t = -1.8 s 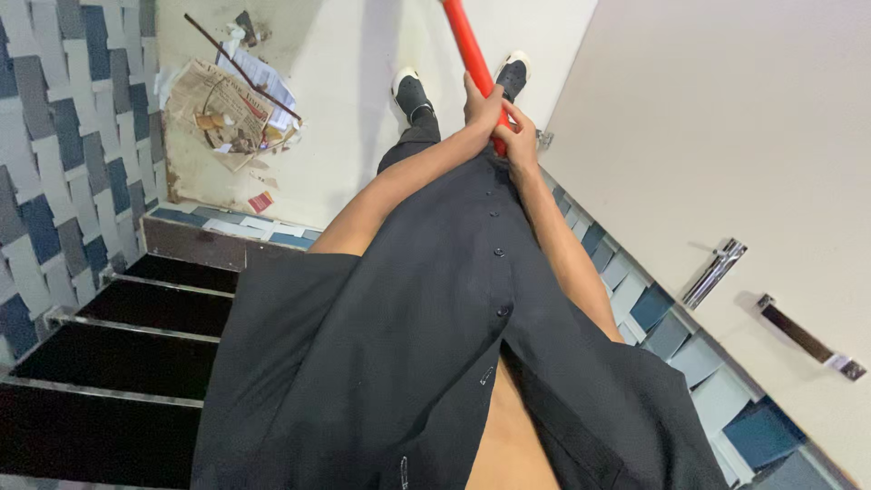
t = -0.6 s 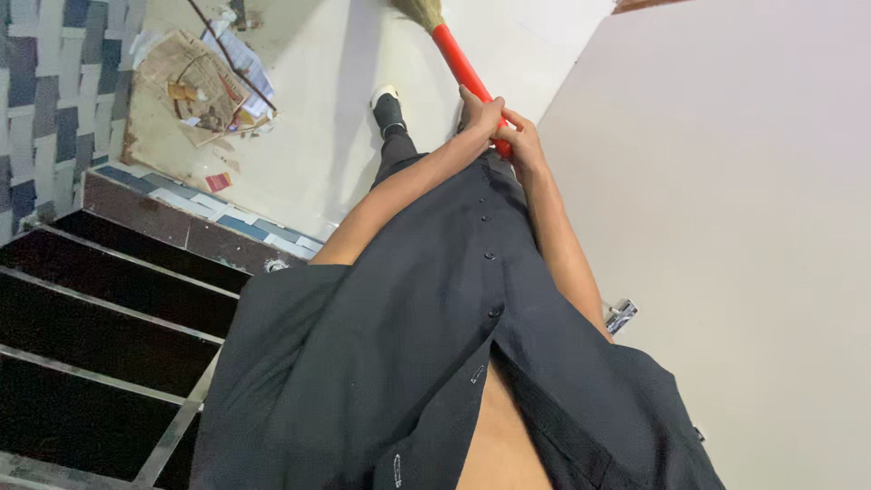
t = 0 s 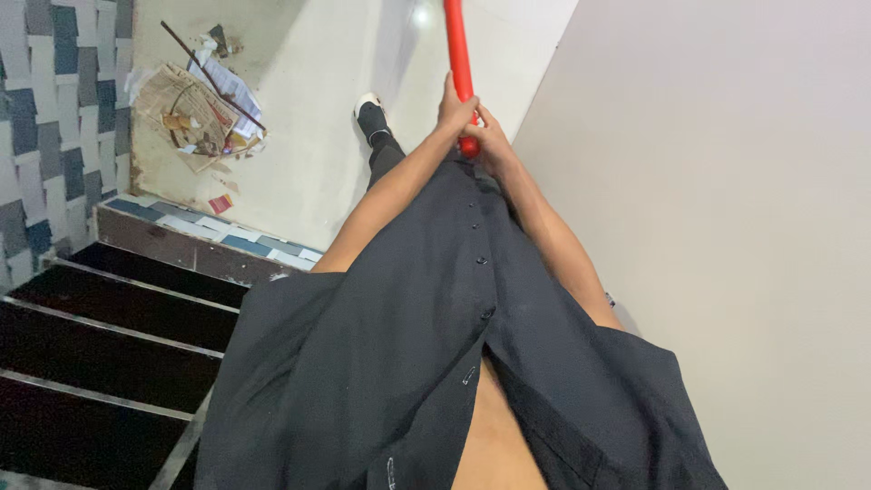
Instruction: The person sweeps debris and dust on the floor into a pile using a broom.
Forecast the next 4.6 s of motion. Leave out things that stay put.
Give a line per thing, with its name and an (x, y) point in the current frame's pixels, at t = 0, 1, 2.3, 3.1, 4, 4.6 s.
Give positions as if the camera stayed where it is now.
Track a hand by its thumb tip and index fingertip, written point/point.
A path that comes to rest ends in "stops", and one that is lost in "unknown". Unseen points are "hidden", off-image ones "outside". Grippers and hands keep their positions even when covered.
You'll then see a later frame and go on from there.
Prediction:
grass broom with red handle: (459, 48) (460, 57) (471, 31) (446, 50) (409, 66) (470, 76)
left hand: (479, 91)/(448, 57) (497, 97)/(473, 80) (491, 76)/(480, 61) (476, 85)/(461, 69) (454, 92)/(425, 86) (467, 128)/(465, 106)
right hand: (461, 129)/(463, 98) (495, 135)/(484, 112) (482, 114)/(484, 81) (467, 122)/(468, 93) (461, 130)/(451, 105) (439, 150)/(460, 128)

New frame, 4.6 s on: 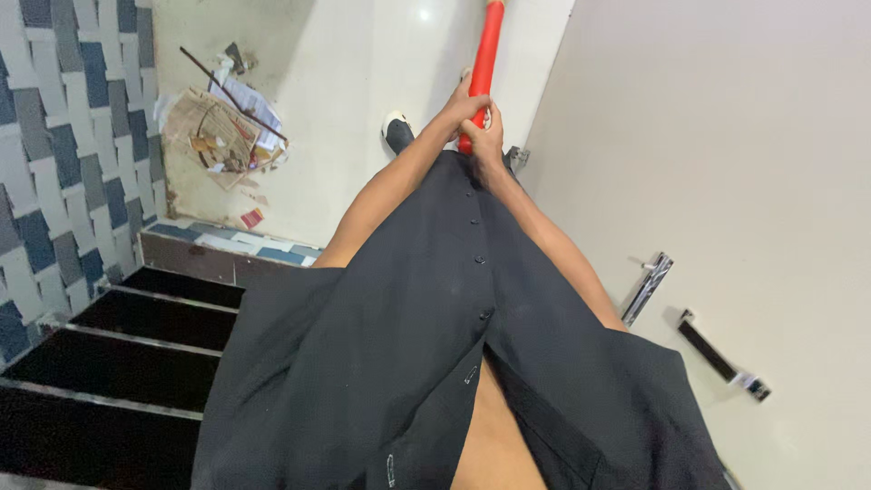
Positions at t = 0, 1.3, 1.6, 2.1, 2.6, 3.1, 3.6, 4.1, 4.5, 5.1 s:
grass broom with red handle: (489, 41) (402, 61) (442, 41) (397, 38) (464, 0) (416, 34) (403, 38) (434, 8) (369, 57) (446, 10)
left hand: (490, 98)/(486, 75) (431, 102)/(416, 89) (456, 90)/(450, 73) (442, 58)/(415, 56) (490, 56)/(465, 36) (455, 57)/(429, 45) (447, 67)/(421, 60) (461, 53)/(444, 34) (425, 81)/(396, 88) (470, 54)/(451, 34)
right hand: (464, 122)/(483, 98) (413, 141)/(424, 112) (429, 127)/(439, 97) (444, 98)/(439, 75) (486, 96)/(493, 60) (456, 101)/(451, 75) (448, 107)/(445, 79) (450, 102)/(458, 68) (433, 111)/(423, 88) (459, 104)/(468, 71)

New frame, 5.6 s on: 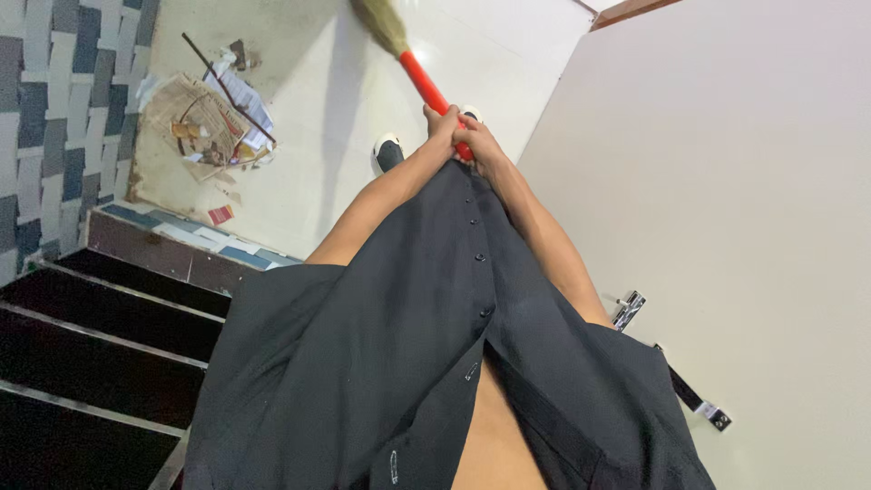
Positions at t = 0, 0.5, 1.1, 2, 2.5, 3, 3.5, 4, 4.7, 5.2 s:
grass broom with red handle: (416, 72) (443, 61) (422, 63) (509, 28) (421, 52) (499, 32) (430, 49) (460, 51) (392, 64) (431, 61)
left hand: (454, 107)/(427, 101) (471, 108)/(450, 90) (458, 88)/(434, 79) (521, 73)/(495, 61) (466, 78)/(435, 78) (515, 71)/(500, 61) (467, 76)/(447, 72) (486, 83)/(468, 75) (433, 91)/(403, 87) (449, 112)/(439, 91)
right hand: (455, 138)/(452, 115) (460, 141)/(465, 116) (452, 125)/(456, 103) (503, 105)/(517, 87) (474, 115)/(470, 92) (507, 105)/(518, 85) (468, 117)/(469, 94) (480, 113)/(486, 97) (429, 122)/(431, 110) (425, 129)/(440, 117)

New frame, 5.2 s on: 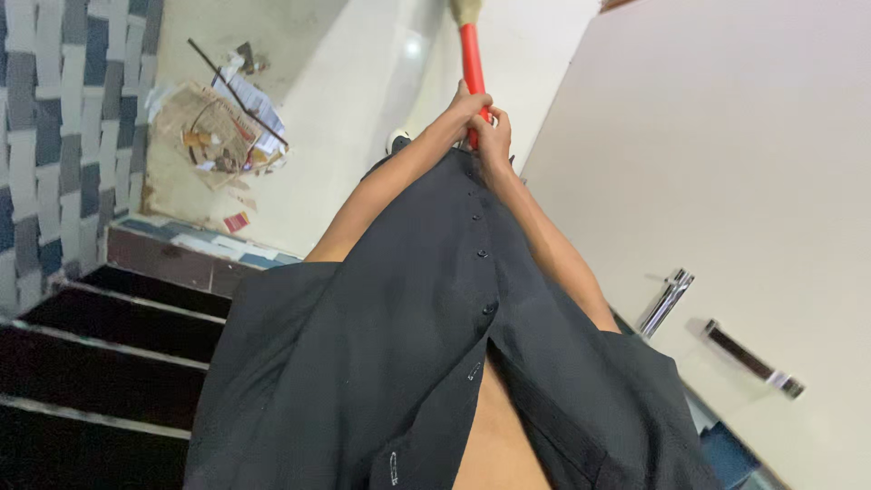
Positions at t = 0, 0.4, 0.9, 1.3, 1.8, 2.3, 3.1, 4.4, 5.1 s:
grass broom with red handle: (471, 52) (510, 71) (413, 47) (389, 72) (488, 85) (481, 112) (559, 92) outside outside
left hand: (487, 102)/(474, 82) (515, 111)/(508, 96) (453, 76)/(426, 73) (448, 93)/(406, 98) (507, 132)/(489, 111) (498, 145)/(487, 133) (571, 135)/(554, 113) outside outside
right hand: (471, 120)/(483, 108) (488, 127)/(501, 120) (447, 107)/(450, 88) (453, 118)/(448, 105) (494, 153)/(504, 139) (487, 164)/(484, 158) (564, 157)/(562, 143) outside outside

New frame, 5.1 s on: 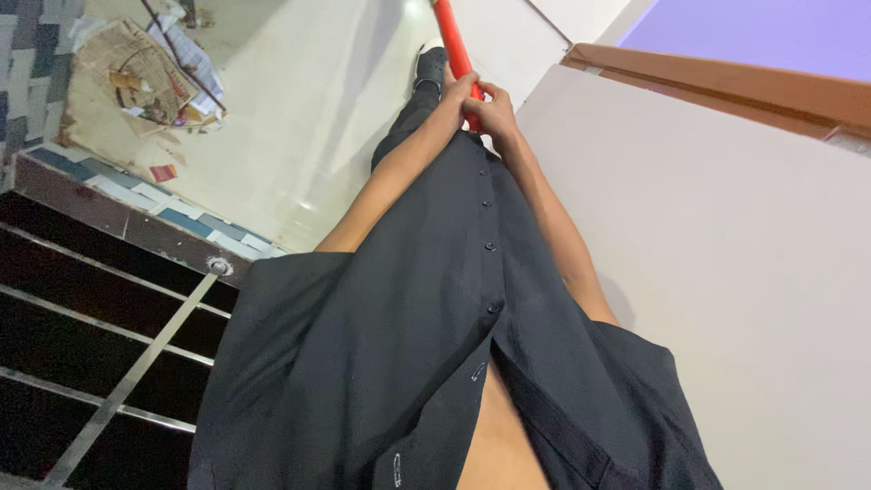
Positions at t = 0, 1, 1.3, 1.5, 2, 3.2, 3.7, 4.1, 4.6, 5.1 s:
grass broom with red handle: (452, 35) (397, 124) (323, 149) (269, 160) (302, 165) (364, 235) (435, 280) (387, 262) (333, 250) (317, 267)
left hand: (482, 64)/(463, 47) (420, 160)/(407, 142) (355, 170)/(346, 162) (310, 173)/(300, 165) (334, 191)/(310, 162) (382, 254)/(374, 236) (434, 299)/(437, 286) (394, 283)/(389, 264) (353, 266)/(333, 240) (320, 282)/(325, 265)
right hand: (465, 104)/(471, 87) (400, 193)/(410, 176) (337, 204)/(347, 193) (289, 213)/(293, 206) (304, 229)/(309, 211) (361, 287)/(373, 265) (405, 310)/(418, 298) (373, 308)/(380, 298) (336, 306)/(339, 289) (278, 308)/(289, 296)

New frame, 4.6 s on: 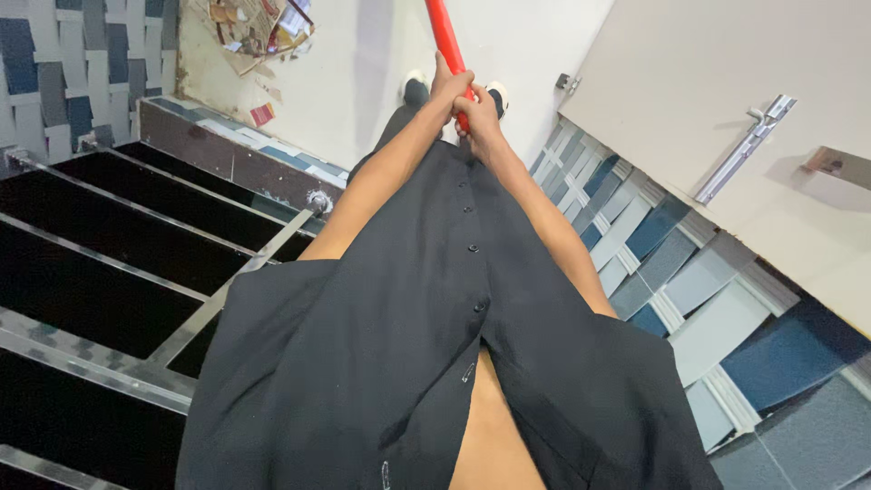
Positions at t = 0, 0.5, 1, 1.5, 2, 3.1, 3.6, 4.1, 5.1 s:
grass broom with red handle: (444, 33) (424, 71) (300, 70) (250, 46) outside outside outside outside outside
left hand: (469, 75)/(439, 50) (427, 112)/(430, 98) (332, 100)/(330, 92) (300, 67)/(274, 63) (324, 23)/(318, 13) outside outside outside outside
right hand: (456, 103)/(456, 88) (381, 121)/(392, 112) (297, 126)/(303, 127) (285, 107)/(288, 92) (309, 58)/(319, 49) outside outside outside outside

